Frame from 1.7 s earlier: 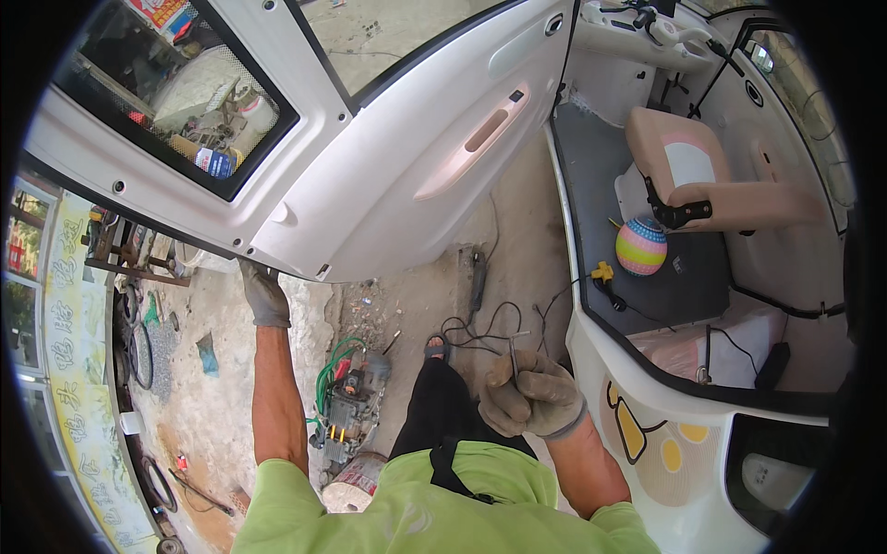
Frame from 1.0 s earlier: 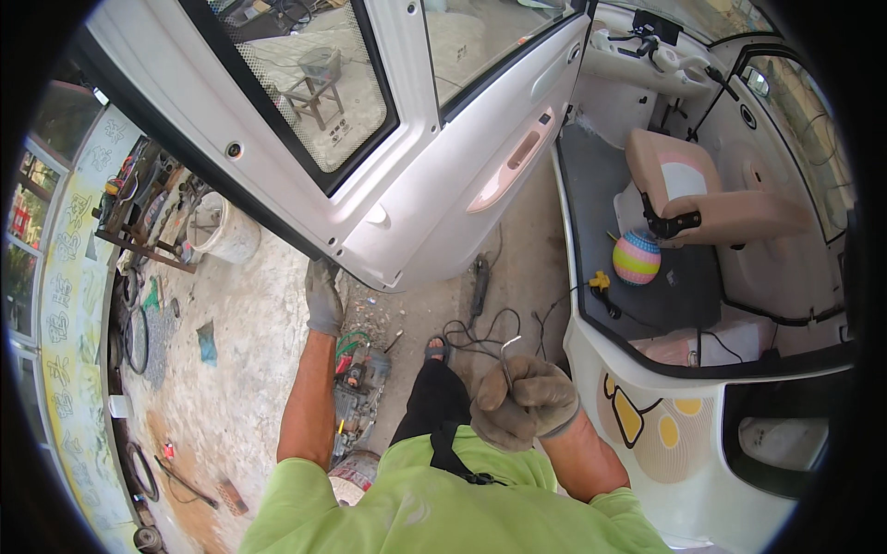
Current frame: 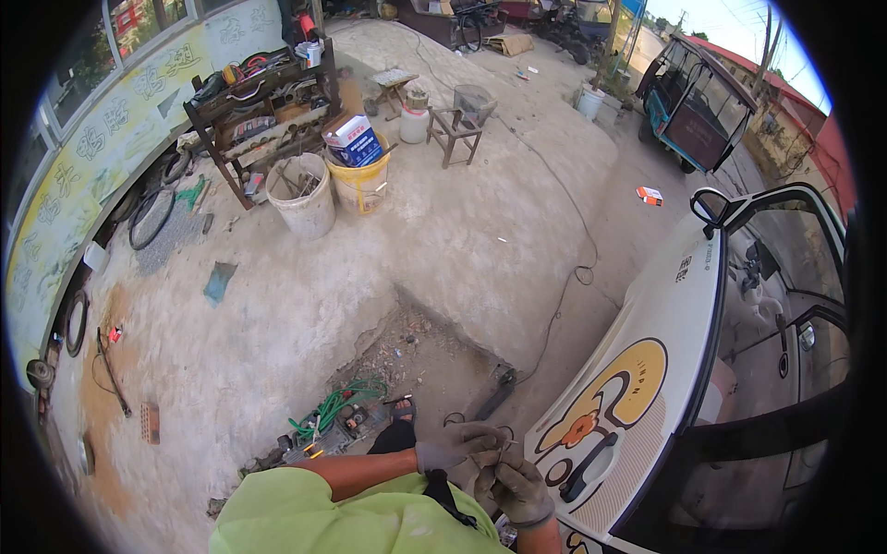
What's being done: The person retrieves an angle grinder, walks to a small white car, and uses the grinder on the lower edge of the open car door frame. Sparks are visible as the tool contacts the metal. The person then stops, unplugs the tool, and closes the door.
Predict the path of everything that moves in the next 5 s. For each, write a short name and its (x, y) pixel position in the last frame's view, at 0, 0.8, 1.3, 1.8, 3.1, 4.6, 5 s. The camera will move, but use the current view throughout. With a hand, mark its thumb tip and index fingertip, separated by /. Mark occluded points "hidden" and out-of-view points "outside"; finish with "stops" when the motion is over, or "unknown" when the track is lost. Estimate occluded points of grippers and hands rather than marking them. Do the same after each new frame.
thin metal tool: (496, 454) (445, 283) hidden hidden hidden hidden hidden
cigarette: (474, 424) (454, 273) (537, 171) (511, 105) hidden hidden hidden
left hand: (489, 450)/(503, 434) (450, 259)/(460, 268) (378, 265)/(378, 271) (419, 210)/(421, 218) (500, 132)/(499, 137) (498, 76)/(500, 78) (502, 83)/(502, 85)
right hand: (502, 469)/(480, 464) (455, 289)/(442, 297) (547, 169)/(539, 174) (523, 102)/(516, 109) (492, 33)/(488, 39) (414, 25)/(415, 30) (417, 22)/(419, 29)

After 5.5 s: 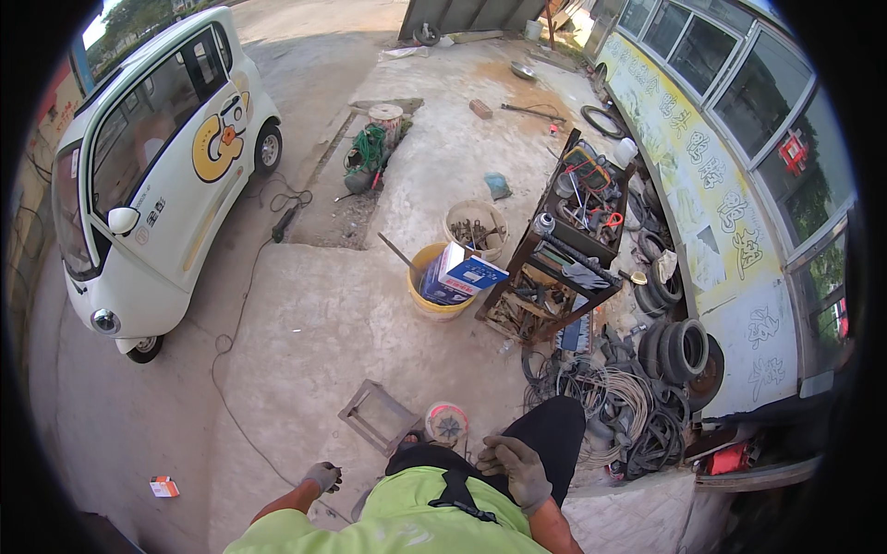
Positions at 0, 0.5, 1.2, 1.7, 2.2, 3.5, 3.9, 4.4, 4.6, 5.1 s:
left hand: (338, 470)/(339, 474) (378, 452)/(381, 456) (431, 439)/(428, 438) (434, 451)/(431, 451) (431, 446)/(427, 445) stops
right hand: (500, 447)/(487, 442) (511, 398)/(499, 404) (466, 398)/(461, 396) (456, 412)/(448, 406) (453, 421)/(446, 407) (453, 420)/(443, 407) (452, 425)/(440, 409) (450, 431)/(437, 410) (447, 433)/(436, 411) (442, 431)/(436, 412)

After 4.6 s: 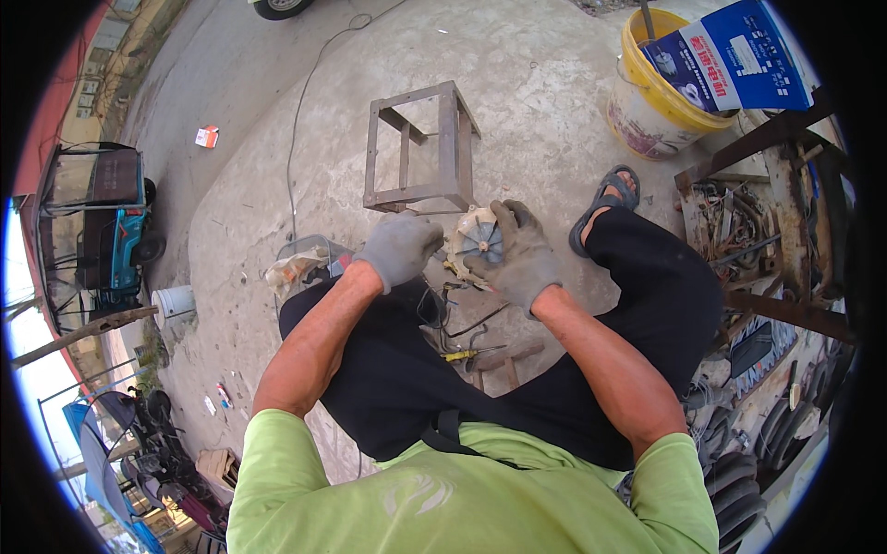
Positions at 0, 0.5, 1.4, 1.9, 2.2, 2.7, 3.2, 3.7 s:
right hand: (474, 258)/(499, 205) (472, 247)/(498, 206) (470, 238)/(498, 200) (471, 243)/(492, 198) (470, 242)/(472, 194) stops

